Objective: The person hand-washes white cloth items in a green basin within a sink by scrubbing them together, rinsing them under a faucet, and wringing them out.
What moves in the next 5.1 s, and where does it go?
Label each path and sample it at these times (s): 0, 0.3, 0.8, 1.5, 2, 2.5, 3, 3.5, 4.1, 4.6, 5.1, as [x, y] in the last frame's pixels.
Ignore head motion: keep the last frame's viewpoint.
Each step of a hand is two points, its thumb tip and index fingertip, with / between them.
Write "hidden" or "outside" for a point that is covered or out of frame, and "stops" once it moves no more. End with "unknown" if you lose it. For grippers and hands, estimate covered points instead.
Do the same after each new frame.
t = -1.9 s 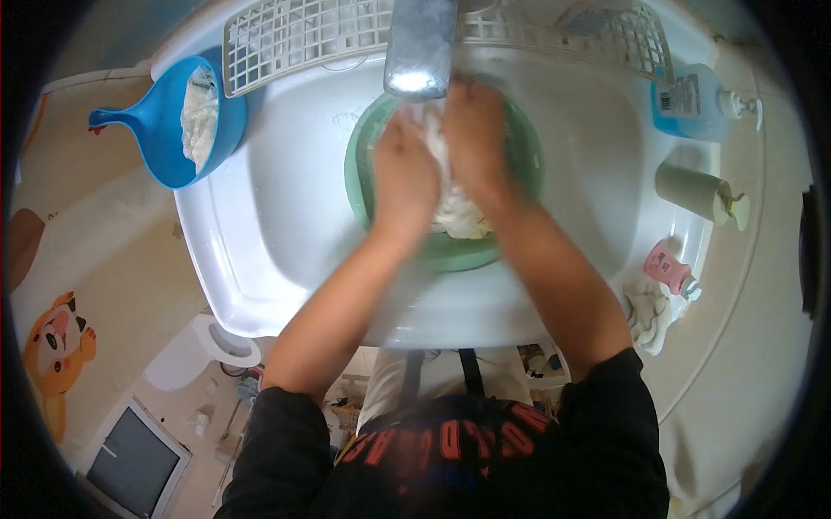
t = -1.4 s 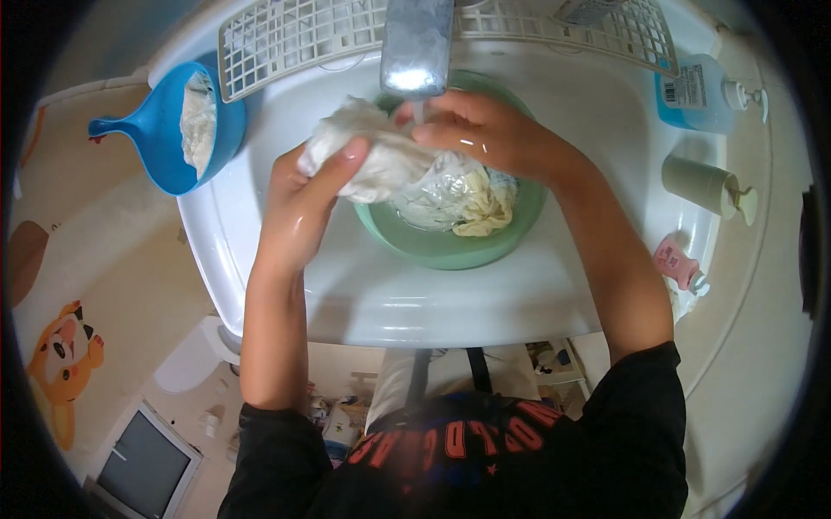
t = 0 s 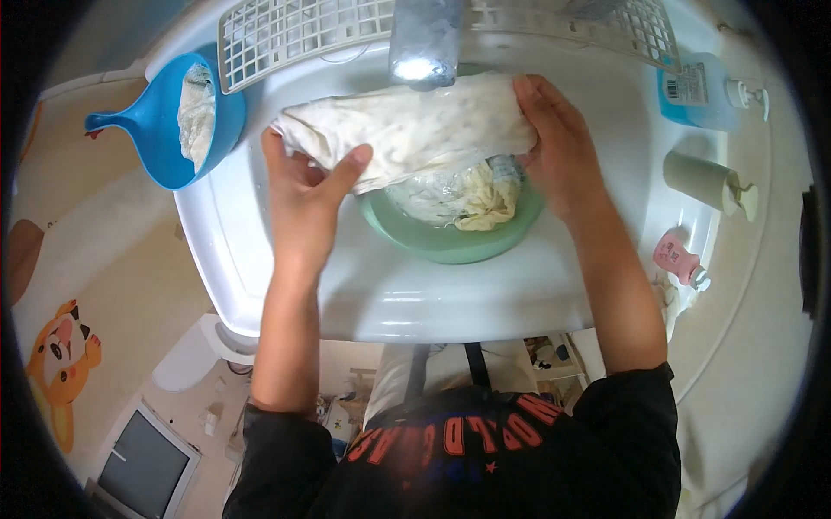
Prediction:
white patterned cloth: [405, 130] [427, 140] [415, 163] [381, 146] [413, 123] [439, 117] [445, 115] [401, 122] [444, 128] [418, 217] [453, 197]
left hand: [360, 146]/[318, 117] [402, 97]/[417, 104] [380, 80]/[401, 120] [323, 131]/[298, 129] [408, 113]/[391, 103] [399, 103]/[403, 102] [425, 98]/[426, 99] [385, 117]/[360, 118] [432, 161]/[426, 115] [415, 238]/[400, 204] [425, 219]/[429, 171]
right hand: [501, 106]/[487, 95] [449, 81]/[440, 93] [420, 100]/[420, 124] [460, 77]/[474, 111] [478, 93]/[475, 106] [478, 88]/[464, 106] [427, 100]/[435, 105] [452, 103]/[448, 99] [528, 100]/[498, 70] [492, 191]/[442, 148] [456, 245]/[462, 252]

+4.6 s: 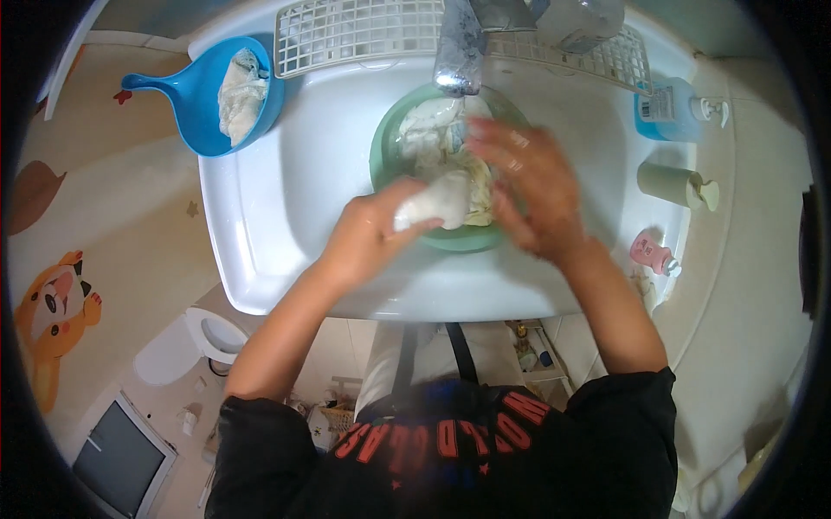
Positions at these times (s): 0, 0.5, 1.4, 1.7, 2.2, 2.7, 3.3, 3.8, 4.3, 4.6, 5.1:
white patterned cloth: [435, 202] [472, 186] [490, 203] [491, 213] [473, 185] [461, 230] [493, 201] [463, 222] [509, 201] [489, 222] [516, 180]
left hand: [431, 219]/[420, 190] [442, 203]/[452, 160] [507, 222]/[499, 229] [513, 251]/[504, 241] [475, 224]/[490, 205] [476, 224]/[472, 222] [541, 222]/[527, 227] [568, 249]/[545, 265] [475, 249]/[490, 222] [503, 272]/[511, 281] [515, 205]/[504, 206]
right hand: [501, 178]/[473, 136] [468, 222]/[471, 231] [499, 180]/[498, 171] [507, 200]/[514, 190] [507, 295]/[520, 279] [487, 274]/[506, 272] [522, 180]/[521, 175] [512, 171]/[529, 182] [503, 283]/[518, 279] [495, 348]/[500, 338] [539, 192]/[544, 187]

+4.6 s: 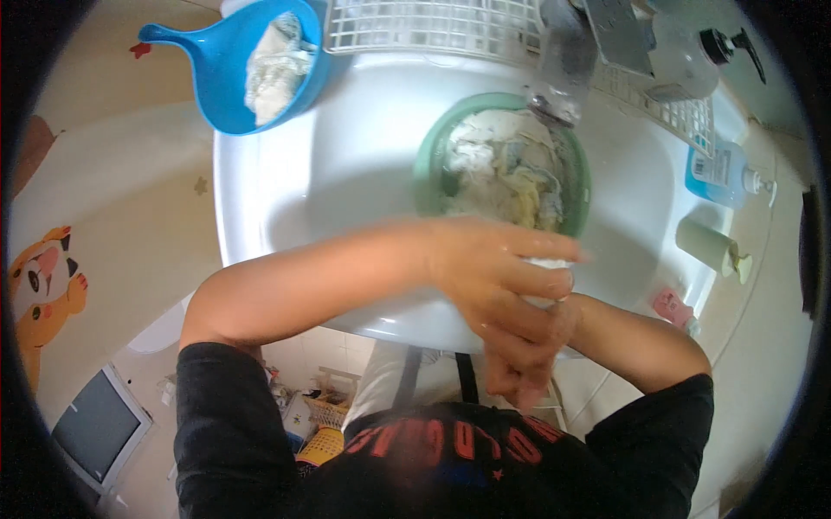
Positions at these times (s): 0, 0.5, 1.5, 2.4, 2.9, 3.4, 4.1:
white patterned cloth: [548, 275] [559, 218] [486, 261] [263, 88] stops
bunch of white and yellowish cloths: [506, 165] [506, 165] [506, 165] [489, 185] [506, 168] [503, 209] [497, 206]
left hand: [538, 317]/[547, 329] [544, 237]/[532, 236] [495, 276]/[474, 274] [323, 138]/[323, 125] [430, 152]/[439, 147] [497, 161]/[488, 161] [476, 152]/[468, 162]
right hand: [517, 391]/[519, 378] [570, 227]/[574, 222] [494, 232]/[485, 204] [496, 200]/[482, 167] [474, 178]/[461, 154] [517, 176]/[512, 146] [507, 158]/[510, 174]

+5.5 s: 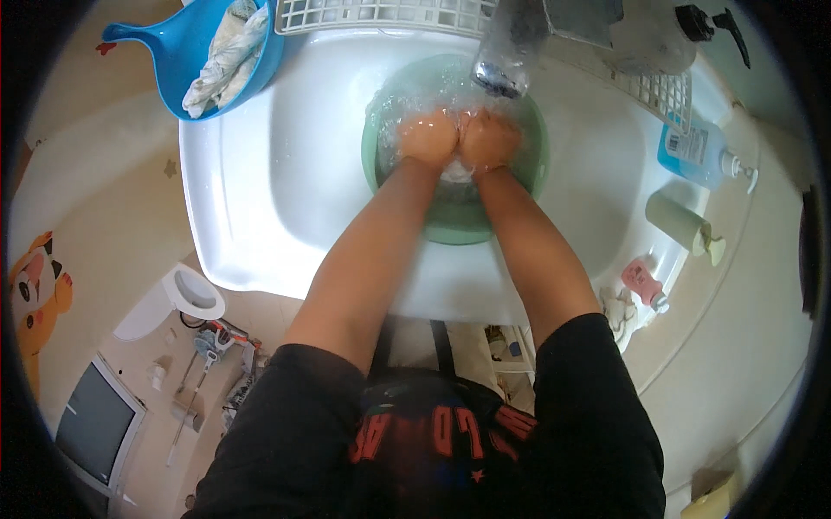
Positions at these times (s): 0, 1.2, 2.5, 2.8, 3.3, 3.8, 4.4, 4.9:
green plastic basin: [456, 149] [456, 149] [456, 149] [456, 149] [413, 193] [376, 220] [327, 234] [287, 234]
bunch of white and yellowish cloths: [456, 149] [453, 157] [445, 203] [424, 190] [351, 215] [310, 239] [291, 253] [288, 249]
left hand: [451, 122]/[435, 127] [444, 114]/[433, 113] [449, 165]/[455, 183] [421, 187]/[399, 147] [311, 203]/[310, 213] [270, 232]/[266, 244] [219, 281]/[228, 272] [217, 290]/[219, 284]
right hand: [460, 122]/[470, 117] [463, 109]/[469, 104] [427, 238]/[454, 161] [419, 215]/[428, 172] [358, 244]/[359, 189] [298, 267]/[279, 240] [284, 282]/[310, 252] [475, 146]/[464, 126]

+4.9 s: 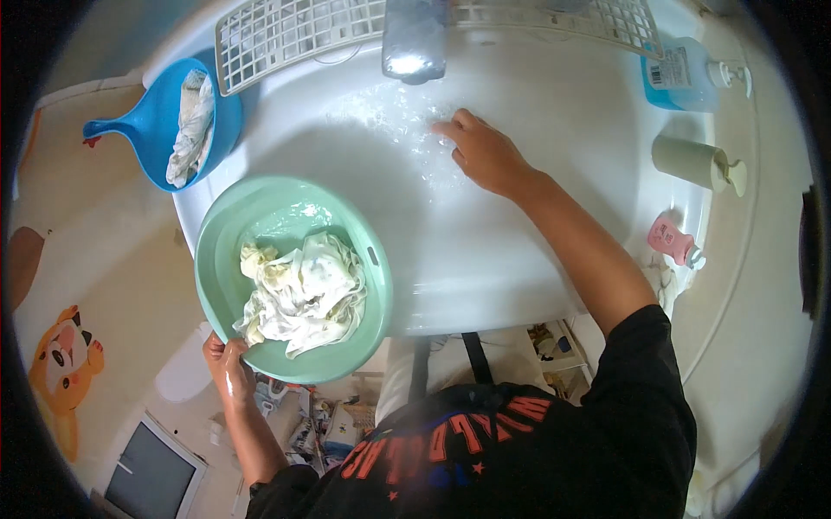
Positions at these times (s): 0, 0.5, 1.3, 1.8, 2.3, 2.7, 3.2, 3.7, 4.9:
green plastic basin: [293, 279] [296, 278] [323, 270] [427, 144] stops
bunch of white and yellowish cloths: [301, 293] [305, 293] [327, 286] [426, 157] [378, 118] stops
white cloth with blue print: [322, 283] [325, 282] [349, 274] [451, 151] [459, 150] [455, 146] [451, 160] [421, 165] [420, 148]
left hand: [240, 343]/[241, 338] [242, 345]/[242, 342] [259, 337]/[260, 321] [359, 199]/[362, 195] [463, 138]/[470, 121] [397, 136]/[401, 119] [343, 176]/[350, 159] [363, 156]/[395, 136] [404, 152]/[401, 114]
right hand: [459, 147]/[442, 129] [454, 121]/[452, 107] [447, 123]/[456, 139] [510, 139]/[514, 123] [537, 91]/[534, 57] [481, 150]/[473, 89] [504, 138]/[491, 147] [473, 176]/[464, 130] [465, 159]/[465, 119]

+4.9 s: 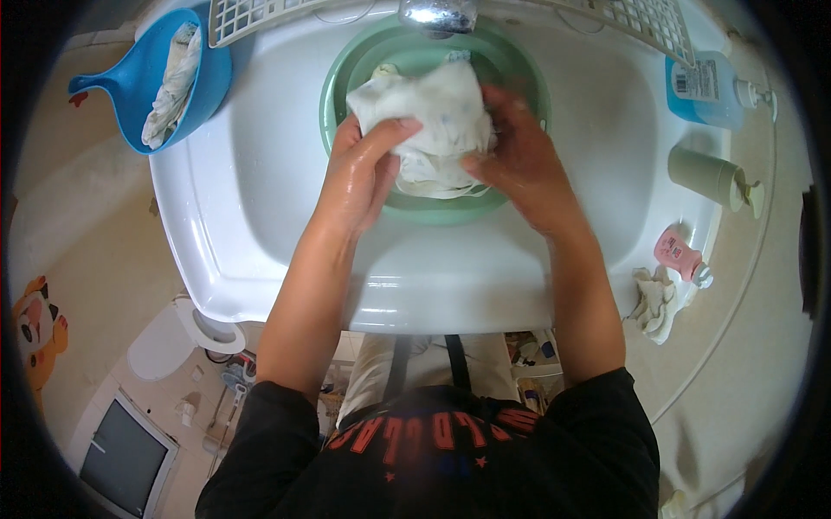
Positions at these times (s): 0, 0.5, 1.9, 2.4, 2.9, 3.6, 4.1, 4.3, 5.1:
white cloth with blue print: [428, 123] [431, 133] [462, 147] [479, 146] [493, 163] [401, 132] [422, 151] [400, 153] [420, 146]
left hand: [410, 125]/[411, 85] [413, 117]/[398, 91] [428, 122]/[408, 105] [410, 110]/[414, 128] [475, 181]/[475, 176] [278, 111]/[376, 69] [406, 162]/[406, 141] [412, 151]/[402, 133] [405, 165]/[376, 108]
right hand: [478, 142]/[481, 98] [453, 144]/[478, 90] [500, 97]/[478, 96] [541, 92]/[520, 98] [537, 103]/[525, 104] [462, 177]/[447, 137] [444, 152]/[447, 146] [409, 192]/[417, 156] [483, 128]/[477, 115]

